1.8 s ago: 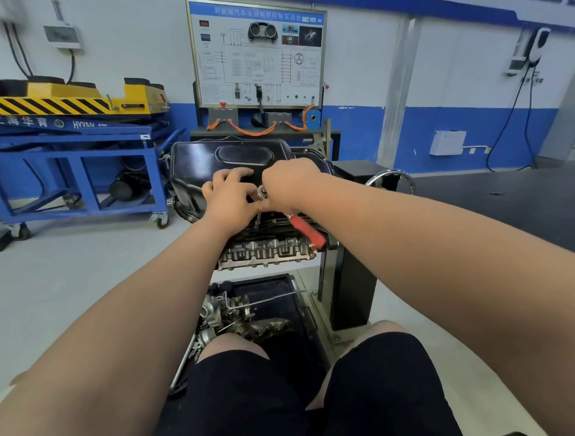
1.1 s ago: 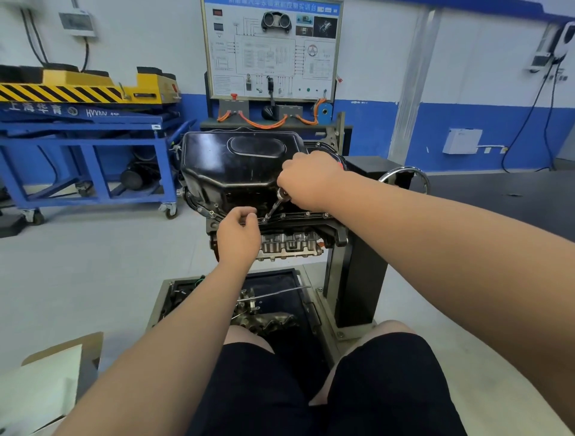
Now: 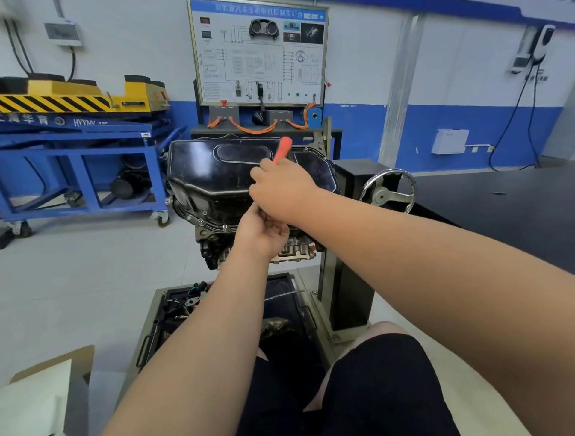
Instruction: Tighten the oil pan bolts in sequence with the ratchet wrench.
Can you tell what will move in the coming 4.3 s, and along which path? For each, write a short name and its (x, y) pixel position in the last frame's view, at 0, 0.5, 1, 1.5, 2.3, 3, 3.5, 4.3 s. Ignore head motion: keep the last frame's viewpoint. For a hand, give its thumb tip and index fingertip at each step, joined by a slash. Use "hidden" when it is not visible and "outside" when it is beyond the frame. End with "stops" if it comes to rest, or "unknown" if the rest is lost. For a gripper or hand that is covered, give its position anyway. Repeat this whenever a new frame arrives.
red-handled ratchet wrench: (275, 164) (289, 184) (292, 186) (261, 215) (258, 223) (255, 222) (257, 222) (233, 222)
left hand: (266, 202)/(272, 203) (265, 204)/(270, 210) (263, 202)/(271, 209) (248, 219)/(262, 220) (249, 222)/(264, 223) (247, 222)/(260, 224) (248, 222)/(260, 224) (215, 197)/(219, 199)
right hand: (260, 192)/(256, 188) (267, 196)/(269, 193) (259, 197)/(260, 189) (260, 209)/(261, 207) (257, 219)/(258, 216) (255, 216)/(257, 214) (257, 216)/(260, 215) (201, 182)/(222, 179)

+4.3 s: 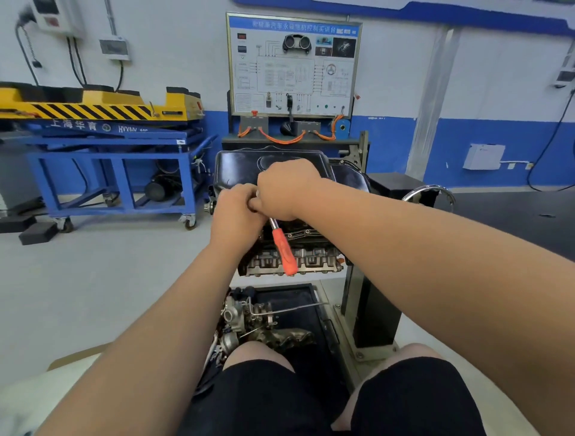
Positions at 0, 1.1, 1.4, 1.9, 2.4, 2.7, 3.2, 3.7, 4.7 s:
red-handled ratchet wrench: (277, 232) (291, 188) (277, 240) (292, 230) (254, 243) (285, 179) (257, 206) (288, 234) (259, 244)
left hand: (261, 207)/(264, 209) (265, 201)/(264, 198) (264, 212)/(267, 177) (264, 211)/(265, 214) (255, 213)/(267, 196) (265, 215)/(263, 224) (258, 214)/(264, 205) (255, 217)/(258, 220) (262, 210)/(272, 184)
right hand: (249, 192)/(268, 190) (262, 192)/(265, 193) (254, 201)/(271, 197) (260, 203)/(279, 197) (249, 203)/(274, 204) (265, 197)/(263, 195) (264, 201)/(269, 204) (253, 205)/(277, 205) (252, 207)/(269, 203)

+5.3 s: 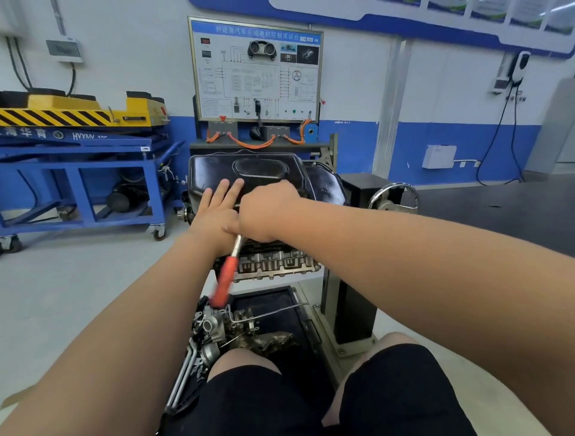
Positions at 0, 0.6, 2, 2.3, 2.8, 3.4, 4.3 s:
red-handled ratchet wrench: (233, 256) (236, 213) (280, 242) (259, 175) (244, 214) (277, 201) (272, 249)
right hand: (229, 220)/(244, 200) (239, 210)/(240, 200) (242, 218)/(257, 210) (249, 207)/(242, 196) (246, 211)/(249, 203) (244, 206)/(241, 198) (237, 214)/(241, 202)

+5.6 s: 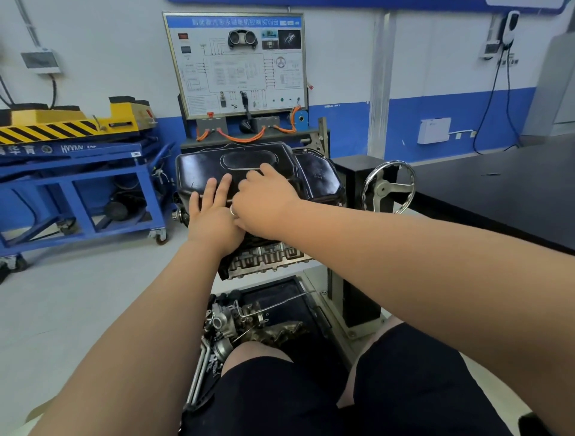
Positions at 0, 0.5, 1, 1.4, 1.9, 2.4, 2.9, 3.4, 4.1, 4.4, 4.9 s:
red-handled ratchet wrench: (234, 211) (256, 179) (238, 175) (277, 235) (252, 238) (264, 193) (258, 236) (240, 251) (226, 215) (257, 246) (258, 192)
left hand: (245, 218)/(237, 186) (245, 219)/(236, 179) (240, 215)/(235, 182) (242, 218)/(240, 200) (231, 212)/(233, 216) (238, 212)/(234, 217) (228, 219)/(239, 220) (229, 218)/(235, 190) (232, 217)/(234, 189) (231, 223)/(231, 190) (233, 217)/(229, 190)
right hand: (235, 209)/(239, 200) (241, 214)/(231, 202) (240, 215)/(223, 202) (236, 218)/(243, 200) (225, 206)/(249, 203) (233, 199)/(234, 194) (223, 213)/(235, 206) (218, 211)/(235, 209) (225, 208)/(227, 201) (220, 213)/(230, 209) (227, 209)/(229, 206)

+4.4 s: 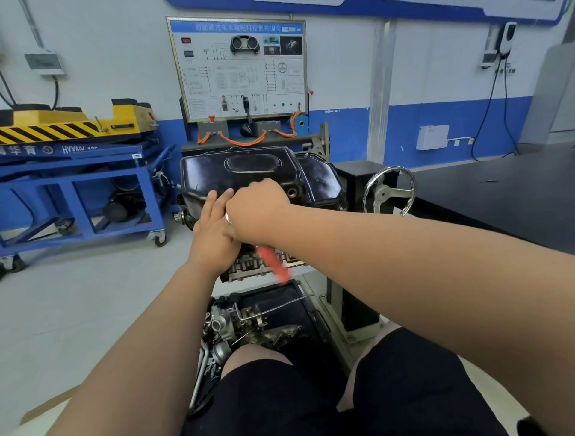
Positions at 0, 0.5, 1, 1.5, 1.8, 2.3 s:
red-handled ratchet wrench: (260, 248) (262, 195) (240, 177) (253, 181) (231, 258) (249, 256)
right hand: (225, 215)/(234, 212) (232, 212)/(233, 209) (235, 206)/(226, 201) (229, 206)/(223, 199) (226, 216)/(236, 210) (226, 216)/(232, 201)

